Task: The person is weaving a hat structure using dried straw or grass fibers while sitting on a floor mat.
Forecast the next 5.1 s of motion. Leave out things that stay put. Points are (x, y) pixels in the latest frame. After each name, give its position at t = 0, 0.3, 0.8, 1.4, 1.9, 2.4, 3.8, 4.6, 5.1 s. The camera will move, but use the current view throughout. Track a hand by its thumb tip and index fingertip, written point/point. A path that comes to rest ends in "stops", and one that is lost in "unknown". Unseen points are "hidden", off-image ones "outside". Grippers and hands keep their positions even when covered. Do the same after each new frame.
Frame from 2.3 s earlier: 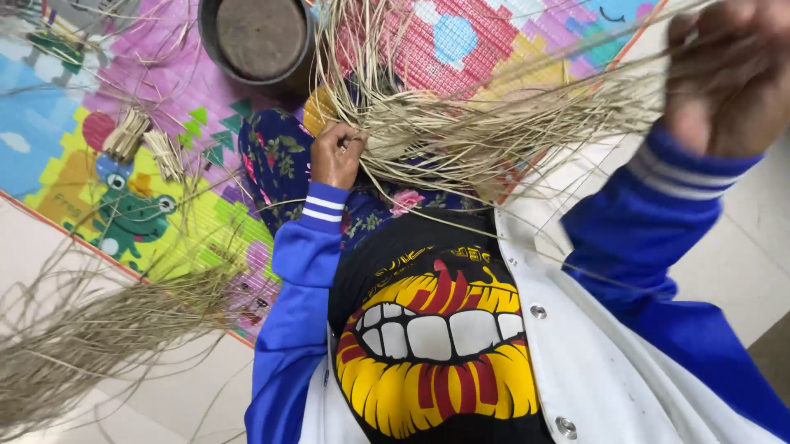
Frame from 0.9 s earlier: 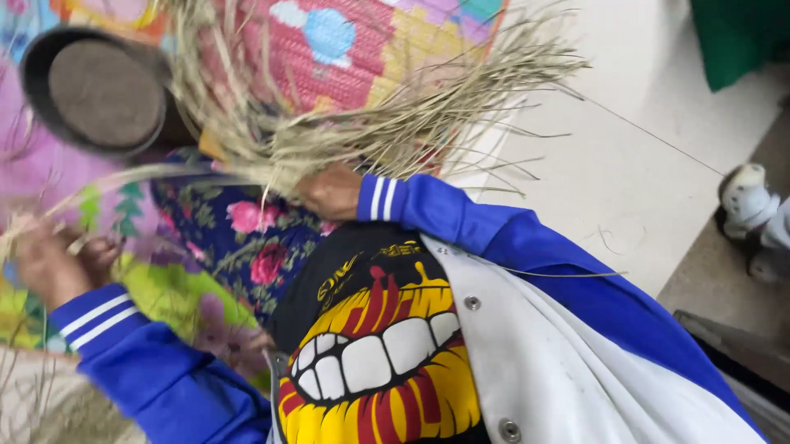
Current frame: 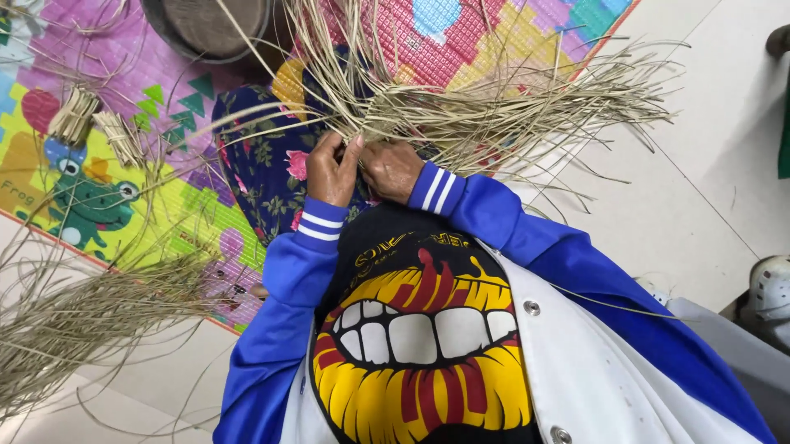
partly woven straw hat with long loose fibers: (374, 120) (373, 120) (372, 118) (387, 132) (357, 139) (362, 135) (360, 140) (346, 142) (350, 151)
left hand: (361, 137)/(358, 132) (355, 134)/(353, 133) (358, 139)/(348, 136) (353, 143)/(347, 122) (337, 144)/(346, 138) (323, 159)/(328, 143) (335, 161)/(321, 162) (308, 181)/(295, 190) (318, 176)/(320, 170)
right hand: (365, 168)/(371, 162) (364, 171)/(377, 152) (359, 135)/(348, 122) (284, 224)/(295, 208) (354, 160)/(342, 140) (363, 156)/(349, 139) (345, 178)/(332, 156) (346, 179)/(332, 165) (365, 159)/(355, 150)

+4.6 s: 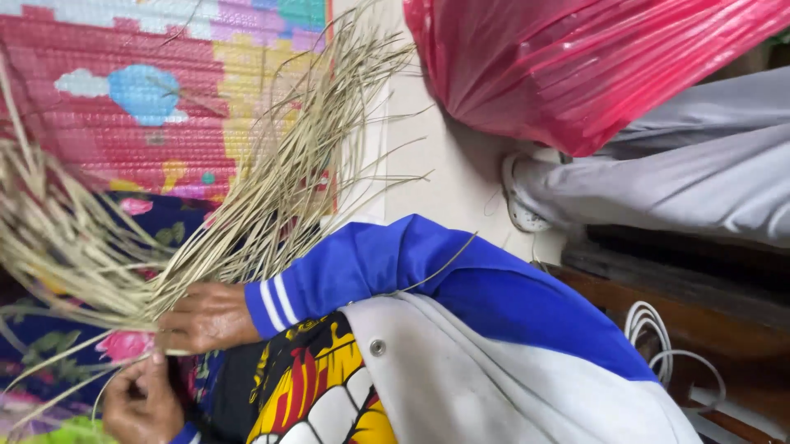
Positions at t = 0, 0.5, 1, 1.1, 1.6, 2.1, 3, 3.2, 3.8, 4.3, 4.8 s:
partly woven straw hat with long loose fibers: (167, 294) (168, 308) (144, 305) (142, 305) (140, 333) (137, 306) (137, 322) (152, 312) (143, 322) (148, 319) (133, 351)
left hand: (156, 354)/(149, 371) (161, 343)/(162, 334) (161, 334)/(165, 330) (166, 335)/(166, 338) (173, 340)/(167, 346) (159, 346)/(156, 351) (156, 329)/(150, 326) (158, 334)/(152, 329) (157, 329)/(151, 323) (162, 322)/(157, 321) (161, 336)/(157, 334)
right hand: (189, 330)/(160, 331) (178, 315)/(161, 315) (150, 335)/(138, 342) (148, 336)/(139, 339) outside (142, 347)/(127, 348) (155, 359)/(151, 353) (179, 340)/(183, 337) (169, 349)/(153, 351) (163, 357)/(155, 353) (93, 389)/(99, 379)

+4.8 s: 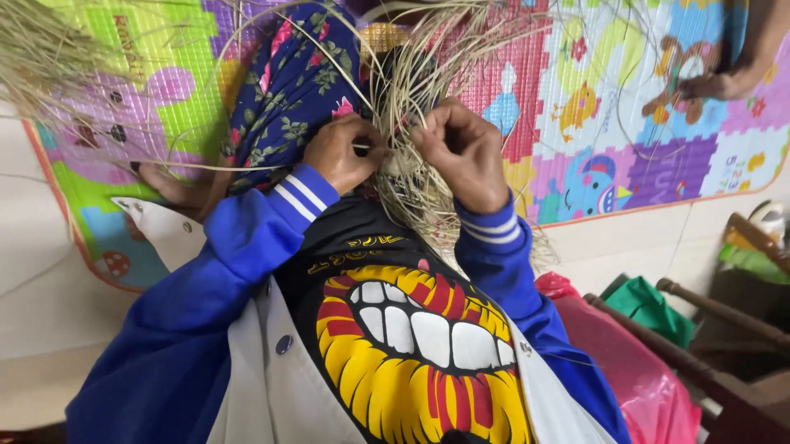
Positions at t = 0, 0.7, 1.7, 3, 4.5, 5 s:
partly woven straw hat with long loose fibers: (401, 148) (399, 144) (418, 150) (427, 153) (421, 145) (423, 154)
left hand: (379, 153)/(378, 148) (379, 144)/(375, 142) (399, 147)/(395, 147) (402, 155)/(399, 150) (401, 146)/(395, 144) (401, 156)/(398, 154)
right hand: (412, 140)/(419, 144) (380, 173)/(393, 174) (407, 172)/(406, 169) (414, 167)/(414, 167) (400, 167)/(407, 165) (403, 173)/(410, 194)

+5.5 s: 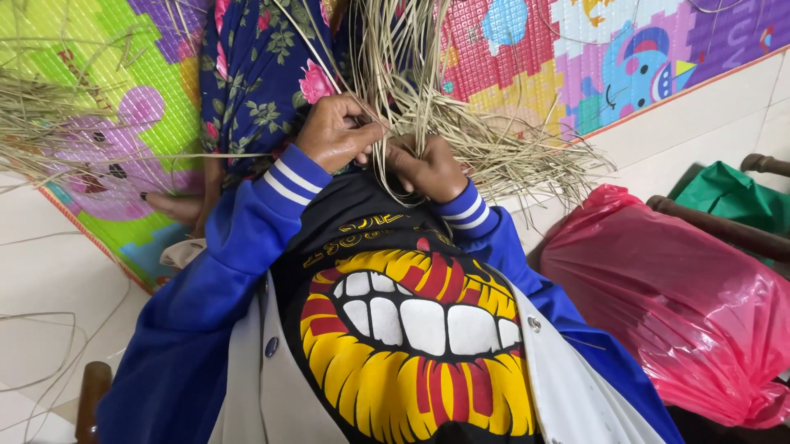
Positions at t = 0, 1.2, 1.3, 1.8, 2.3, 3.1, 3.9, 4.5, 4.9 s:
partly woven straw hat with long loose fibers: (405, 121) (385, 120) (386, 122) (395, 125) (386, 120) (390, 114) (403, 111) (401, 110) (386, 124)
left hand: (379, 128)/(377, 129) (374, 130)/(376, 117) (375, 126)/(379, 109) (373, 116)/(371, 111) (366, 118)/(366, 112) (375, 117)/(365, 117) (374, 123)/(374, 119) (376, 114)/(364, 113) (365, 52)/(351, 49)
right hand: (386, 152)/(384, 158) (366, 103)/(371, 99) (379, 119)/(379, 113) (410, 134)/(417, 135) (392, 112)/(389, 109) (385, 139)/(396, 128) (407, 105)/(405, 103) (386, 123)/(413, 93) (375, 160)/(385, 161)

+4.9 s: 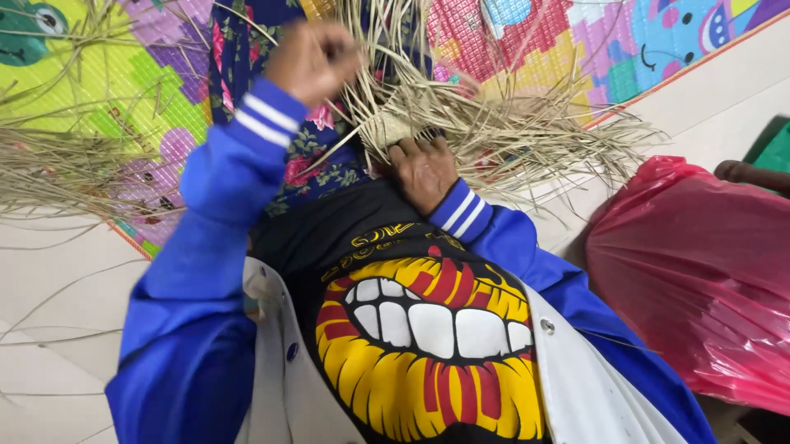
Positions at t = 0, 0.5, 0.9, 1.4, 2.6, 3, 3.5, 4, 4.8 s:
partly woven straw hat with long loose fibers: (393, 123) (392, 109) (390, 112) (392, 108) (389, 106) (394, 108) (390, 93) (404, 101) (395, 103)
left hand: (358, 56)/(346, 56) (128, 15)/(149, 31) (368, 153)/(359, 118) (371, 98)/(361, 76) (370, 94)/(372, 85) (382, 111)/(374, 98) (384, 116)/(382, 109) (385, 108)/(383, 102) (357, 179)/(358, 168)
right hand: (388, 160)/(399, 160) (385, 155)/(401, 155) (384, 160)/(402, 158) (413, 166)/(420, 162) (386, 159)/(380, 127) (396, 137)/(398, 108) (383, 114)/(382, 98) (308, 181)/(315, 185) (383, 108)/(383, 107)

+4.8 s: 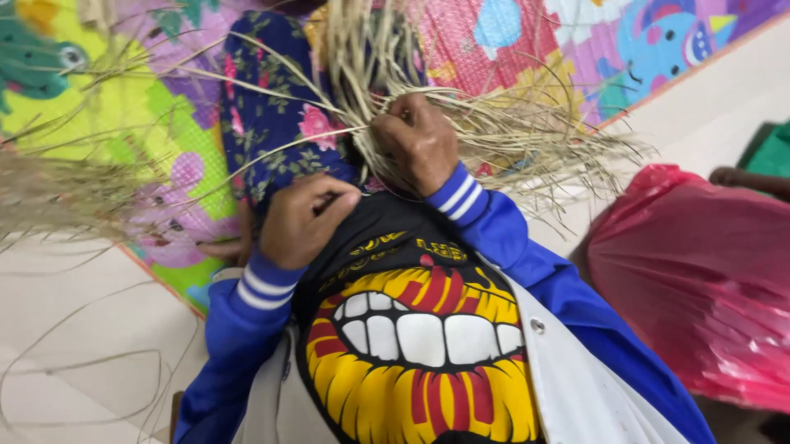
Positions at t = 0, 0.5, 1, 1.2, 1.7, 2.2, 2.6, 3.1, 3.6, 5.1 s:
partly woven straw hat with long loose fibers: (385, 121) (369, 124) (369, 127) (366, 125) (360, 127) (356, 128) (351, 117) (354, 123) (365, 123) (359, 124)
left hand: (352, 194)/(353, 184) (334, 142)/(328, 140) (338, 133)/(333, 135) (340, 135)/(334, 133) (335, 137)/(335, 137) (333, 140)/(331, 144) (334, 148)/(334, 149) (344, 139)/(346, 136) (352, 134)/(355, 135) (349, 141)/(344, 134)
right hand: (374, 127)/(374, 126) (369, 139)/(363, 124) (378, 140)/(367, 124) (375, 141)/(376, 136) (371, 144)/(367, 130) (352, 136)/(349, 126) (331, 139)/(335, 136) (346, 157)/(360, 159) (358, 157)/(363, 142) (345, 134)/(346, 122)

